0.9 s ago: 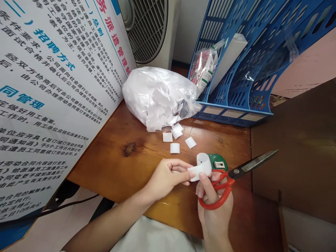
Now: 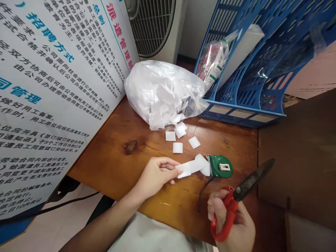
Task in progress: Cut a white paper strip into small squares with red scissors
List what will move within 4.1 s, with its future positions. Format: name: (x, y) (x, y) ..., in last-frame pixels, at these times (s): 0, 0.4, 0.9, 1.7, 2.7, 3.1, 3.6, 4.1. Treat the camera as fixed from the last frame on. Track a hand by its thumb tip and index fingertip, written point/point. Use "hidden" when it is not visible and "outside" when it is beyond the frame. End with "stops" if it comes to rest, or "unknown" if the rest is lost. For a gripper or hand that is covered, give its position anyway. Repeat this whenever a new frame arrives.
red-handled scissors: (235, 196) hidden hidden (194, 200) (194, 201) (223, 198) (231, 185) (251, 190)
curled white paper strip: (196, 165) (190, 165) (192, 167) (191, 167) (203, 162) stops
small white paper square: hidden hidden hidden hidden (177, 172) (176, 159) (175, 143) (175, 144)
left hand: (186, 171)/(183, 168) (175, 168)/(174, 165) (177, 171)/(176, 169) (177, 171)/(176, 168) (177, 171)/(175, 169) (175, 157)/(173, 158) (179, 142)/(179, 143) (207, 168)/(204, 170)

